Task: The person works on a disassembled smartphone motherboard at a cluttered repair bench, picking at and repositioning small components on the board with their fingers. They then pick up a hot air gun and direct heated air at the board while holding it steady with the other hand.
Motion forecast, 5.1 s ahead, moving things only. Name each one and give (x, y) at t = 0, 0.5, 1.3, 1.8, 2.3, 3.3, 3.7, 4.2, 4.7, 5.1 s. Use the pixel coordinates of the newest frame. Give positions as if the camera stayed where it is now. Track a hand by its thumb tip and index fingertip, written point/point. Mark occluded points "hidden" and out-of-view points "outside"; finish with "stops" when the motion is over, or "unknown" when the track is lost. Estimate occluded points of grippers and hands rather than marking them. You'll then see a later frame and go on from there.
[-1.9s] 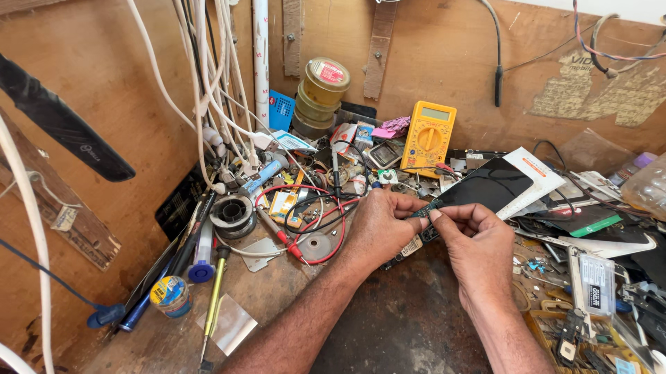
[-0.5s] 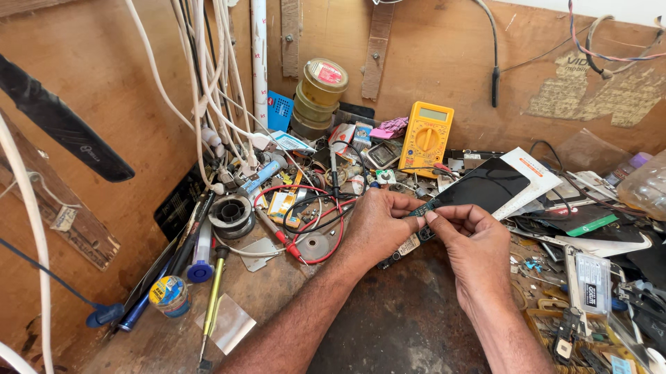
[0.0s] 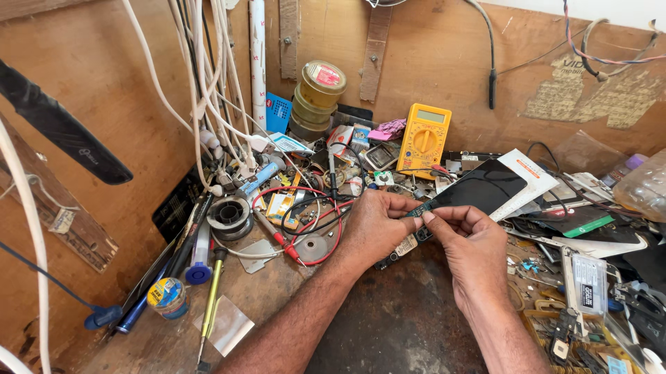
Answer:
phone motherboard: (407, 240) (407, 239) (407, 239) (407, 239) (404, 224) (410, 232) (409, 233) (408, 234) (417, 231) (425, 233)
left hand: (420, 223)/(423, 206) (419, 223)/(425, 207) (419, 224)/(424, 207) (420, 225)/(422, 210) (410, 206)/(408, 192) (407, 201)/(410, 198) (407, 202)/(409, 198) (408, 204)/(406, 196) (415, 217)/(416, 196) (422, 219)/(422, 196)
right hand: (428, 217)/(434, 213) (429, 217)/(435, 213) (428, 217)/(434, 214) (428, 218)/(433, 214) (426, 213)/(429, 212) (425, 219)/(428, 220) (424, 221)/(427, 220) (425, 221)/(427, 222) (437, 212)/(434, 215) (440, 201)/(440, 216)

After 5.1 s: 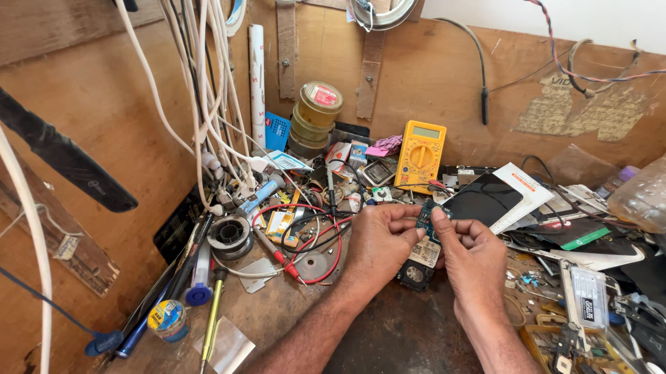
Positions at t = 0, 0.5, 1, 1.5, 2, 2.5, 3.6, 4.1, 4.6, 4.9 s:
phone motherboard: (425, 247) (426, 246) (425, 246) (371, 205) (389, 228) (383, 222) (423, 246) stops
left hand: (422, 233)/(421, 210) (424, 232)/(421, 211) (426, 233)/(421, 214) (366, 192)/(356, 178) (388, 211)/(383, 195) (378, 205)/(374, 192) (418, 231)/(416, 207) stops
right hand: (438, 215)/(439, 230) (438, 217)/(441, 229) (444, 216)/(440, 224) (420, 249)/(424, 240) (426, 250)/(437, 252) (407, 242)/(418, 246) (446, 215)/(448, 206) (438, 220)/(438, 216) (434, 220)/(434, 216) (432, 219)/(434, 215)

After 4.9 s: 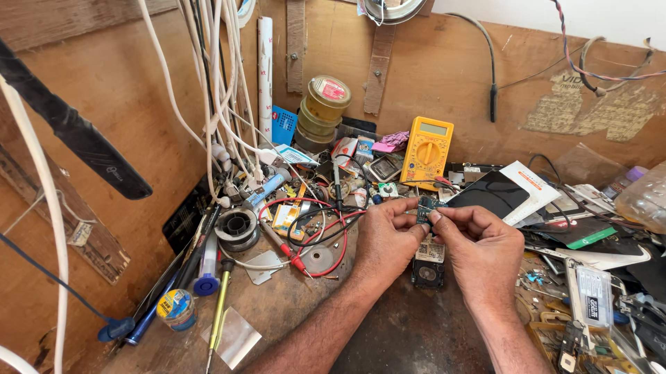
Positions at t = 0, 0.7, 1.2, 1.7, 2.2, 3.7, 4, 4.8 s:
phone motherboard: (429, 244) (429, 244) (429, 243) (429, 243) (429, 243) (427, 242) (427, 242) (412, 227)
small metal shield cover: (429, 211) (429, 211) (428, 210) (429, 210) (429, 210) (424, 211) (462, 205) (436, 224)
left hand: (426, 227)/(422, 201) (425, 228)/(423, 202) (425, 227)/(424, 202) (424, 229)/(423, 201) (426, 227)/(425, 200) (424, 228)/(419, 199) (423, 227)/(420, 199) (405, 212)/(395, 189)
right hand: (437, 216)/(439, 212) (439, 216)/(439, 212) (437, 215)/(439, 212) (437, 215)/(438, 212) (439, 215)/(439, 211) (434, 216)/(434, 212) (469, 214)/(473, 212) (445, 224)/(445, 221)

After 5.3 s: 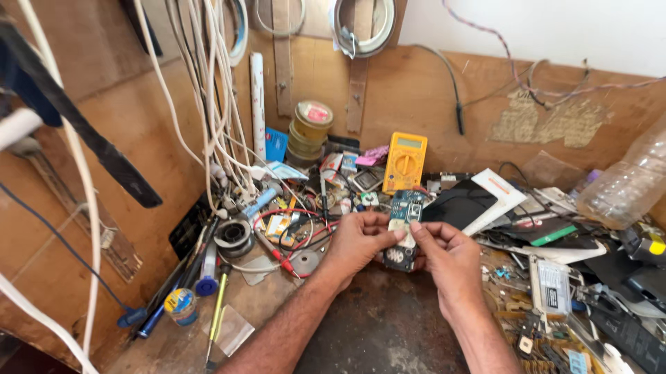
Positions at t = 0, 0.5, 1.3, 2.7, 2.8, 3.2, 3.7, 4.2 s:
phone motherboard: (403, 231) (371, 239) (379, 257) (381, 259) (381, 259) (377, 260) (373, 255) (388, 241)
small metal shield cover: (414, 221) (414, 228) hidden hidden hidden (400, 244) (435, 232) (415, 244)
white and green toothbrush: hidden hidden (471, 298) hidden hidden (522, 298) stops
left hand: (400, 233)/(399, 226) (382, 259)/(362, 224) (384, 274)/(376, 235) (385, 277)/(379, 239) (385, 276)/(379, 240) (381, 278)/(378, 239) (380, 255)/(379, 246) (392, 231)/(390, 228)
right hand: (417, 226)/(411, 230) (421, 236)/(423, 241) (459, 293)/(482, 291) (449, 279)/(465, 280) (451, 278)/(464, 282) (407, 247)/(407, 240) (438, 241)/(445, 236) (423, 246)/(421, 240)

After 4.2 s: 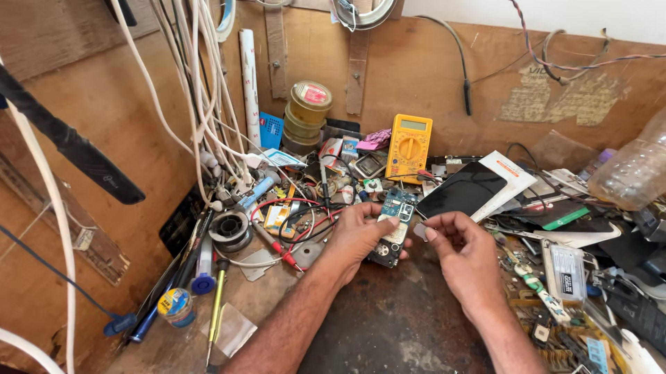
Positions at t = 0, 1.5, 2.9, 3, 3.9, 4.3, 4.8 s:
phone motherboard: (392, 229) (404, 238) (401, 236) (401, 235) (412, 243) (409, 248) (408, 249)
small metal shield cover: (420, 231) (418, 226) (414, 225) (413, 221) (412, 221) (408, 224) (407, 225)
left hand: (396, 218)/(393, 215) (410, 232)/(418, 224) (404, 233)/(412, 225) (404, 231)/(411, 221) (399, 223)/(399, 202) (399, 229)/(394, 212) (397, 231)/(393, 213)
right hand: (428, 233)/(426, 227) (429, 220)/(430, 220) (426, 224)/(430, 218) (426, 228)/(430, 221) (420, 232)/(419, 226) (415, 230)/(419, 229) (415, 230)/(421, 234)

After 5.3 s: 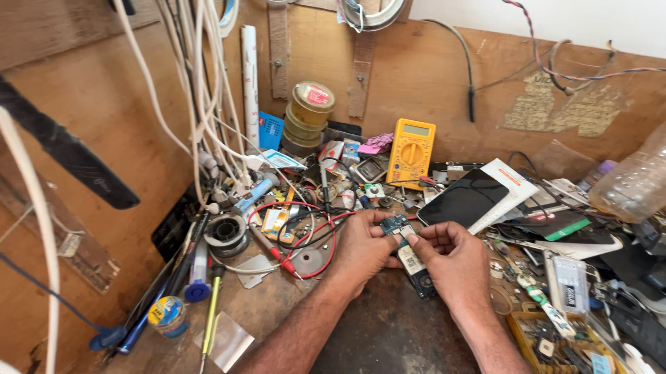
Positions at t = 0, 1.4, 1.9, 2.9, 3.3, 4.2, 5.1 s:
left hand: (400, 237)/(395, 220) (401, 237)/(397, 218) (401, 237)/(395, 218) (401, 235)/(395, 216) (410, 229)/(398, 217) (407, 232)/(402, 221) (406, 227)/(412, 220)

